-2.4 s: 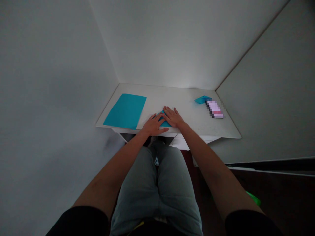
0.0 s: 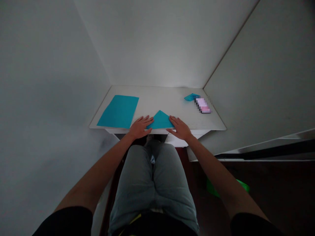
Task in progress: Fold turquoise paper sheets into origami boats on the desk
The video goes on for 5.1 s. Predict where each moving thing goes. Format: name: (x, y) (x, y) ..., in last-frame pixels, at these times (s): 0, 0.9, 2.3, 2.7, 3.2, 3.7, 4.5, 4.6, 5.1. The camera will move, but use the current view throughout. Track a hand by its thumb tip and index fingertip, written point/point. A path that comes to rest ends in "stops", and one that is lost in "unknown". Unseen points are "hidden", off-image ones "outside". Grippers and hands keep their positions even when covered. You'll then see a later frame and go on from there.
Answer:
turquoise folded paper boat: (160, 121) (162, 120) (161, 126) (161, 127) (162, 123) (161, 124) (160, 121) (160, 121) (164, 127)
left hand: (151, 128)/(155, 120) (148, 116)/(148, 115) (148, 128)/(150, 125) (150, 125)/(150, 124) (151, 121)/(147, 116) (150, 121)/(152, 119) (154, 129)/(158, 120) (154, 129)/(158, 120) (154, 128)/(155, 125)
right hand: (167, 130)/(168, 118) (173, 116)/(173, 116) (174, 130)/(171, 125) (173, 125)/(172, 125) (172, 120)/(171, 114) (173, 119)/(171, 116) (154, 128)/(155, 117) (160, 126)/(160, 116) (171, 130)/(172, 122)

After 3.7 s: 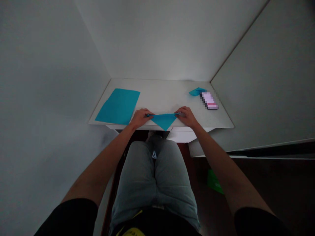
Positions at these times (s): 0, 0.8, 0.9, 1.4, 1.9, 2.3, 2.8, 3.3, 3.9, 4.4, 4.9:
turquoise folded paper boat: (164, 121) (162, 118) (162, 118) (166, 124) (166, 116) (162, 113) (163, 115) (163, 113) (171, 114) (168, 115) (165, 118)
left hand: (152, 117)/(154, 115) (156, 126)/(160, 116) (156, 125)/(160, 116) (156, 125)/(157, 121) (153, 118)/(152, 116) (150, 116)/(150, 115) (154, 118)/(153, 118) (151, 117)/(154, 116) (165, 113)/(168, 107) (159, 114)/(163, 110) (159, 116)/(158, 117)
right hand: (176, 115)/(174, 112) (157, 125)/(157, 113) (162, 123)/(163, 112) (174, 127)/(175, 119) (175, 119)/(176, 120) (172, 115)/(174, 116) (172, 121)/(174, 119) (173, 117)/(173, 114) (174, 115)/(177, 108) (176, 116)/(173, 112) (172, 117)/(172, 118)

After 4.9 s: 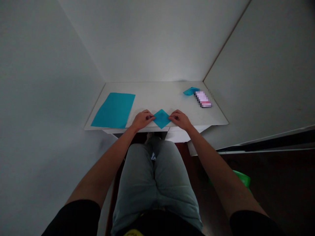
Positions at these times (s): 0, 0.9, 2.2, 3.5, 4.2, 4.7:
turquoise folded paper boat: (161, 119) (164, 120) (159, 114) (161, 119) (158, 117) (155, 112)
left hand: (155, 118)/(154, 118) (163, 129)/(164, 114) (155, 115)/(155, 106) (160, 130)/(162, 117) (155, 117)/(155, 119) (151, 107)/(152, 107)
right hand: (168, 118)/(168, 118) (170, 117)/(166, 115) (167, 118)/(165, 113) (164, 118)/(161, 112) (170, 110)/(168, 110) (161, 114)/(161, 113)

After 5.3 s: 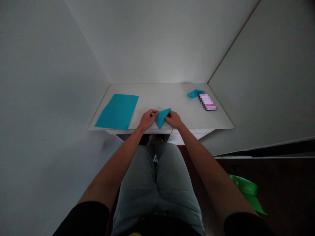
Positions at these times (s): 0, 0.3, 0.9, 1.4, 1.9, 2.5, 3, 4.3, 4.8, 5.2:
turquoise folded paper boat: (162, 117) (165, 116) (162, 117) (161, 114) (160, 114) (161, 119) (162, 118) (161, 112) (162, 110) (162, 114)
left hand: (158, 113)/(158, 113) (165, 122)/(162, 114) (157, 118)/(159, 110) (155, 113)/(158, 110) (160, 116)/(157, 109) (161, 113)/(159, 115) (161, 110)/(159, 113) (158, 112)/(157, 115) (151, 106)/(151, 115) (153, 107)/(153, 115)
right hand: (163, 116)/(163, 116) (164, 117)/(163, 115) (162, 116)/(161, 111) (167, 112)/(163, 110) (163, 114)/(163, 110) (162, 114)/(164, 116) (163, 111)/(166, 114) (164, 113)/(168, 117) (177, 104)/(172, 114) (179, 112)/(175, 108)

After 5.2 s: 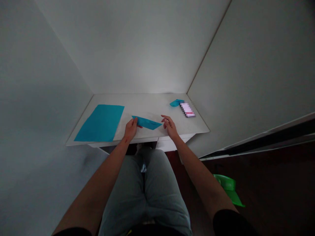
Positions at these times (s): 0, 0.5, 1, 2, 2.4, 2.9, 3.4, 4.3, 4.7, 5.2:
turquoise folded paper boat: (147, 123) (155, 119) (178, 110) stops
turquoise paper sheet: (101, 123) (101, 123) (101, 123) (102, 122) (136, 123) (138, 115) (137, 127) (144, 121) (148, 118) (145, 127)
left hand: (138, 116)/(139, 124) (135, 116)/(137, 116) (136, 117)/(138, 116) (113, 144)/(106, 130) (117, 130)/(120, 129) (120, 127)/(123, 127) (121, 131)/(121, 133) (127, 126)/(130, 117) (150, 124)/(147, 119) (149, 129)/(149, 124)
right hand: (163, 120)/(159, 117) (164, 126)/(162, 127) (183, 116)/(181, 112) (160, 122)/(160, 120) (162, 117)/(163, 118) (166, 115)/(165, 113) (153, 124)/(151, 121) (153, 125)/(151, 126) (164, 116)/(161, 114) (158, 119)/(156, 118)

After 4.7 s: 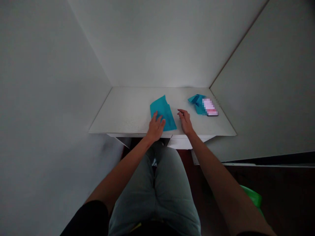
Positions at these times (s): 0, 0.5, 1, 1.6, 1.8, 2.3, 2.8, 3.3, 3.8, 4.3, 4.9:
turquoise paper sheet: (163, 113) (159, 123) (158, 124) (153, 124) (154, 124) (154, 123) (150, 112) (158, 122) (158, 122) (156, 121) (154, 121)
left hand: (165, 120)/(162, 115) (163, 125)/(163, 120) (162, 129)/(163, 118) (150, 119)/(143, 109) (143, 116)/(138, 109) (165, 137)/(163, 120) (144, 113)/(147, 111) (150, 122)/(136, 110) (159, 127)/(160, 118) stops
right hand: (180, 113)/(177, 110) (174, 116)/(172, 114) (168, 121)/(170, 115) (167, 122)/(166, 117) (167, 122)/(166, 117) (168, 120)/(168, 117) (178, 113)/(174, 111) (168, 119)/(171, 116) (168, 119)/(173, 114) (166, 122)/(168, 117) (162, 122)/(159, 116)

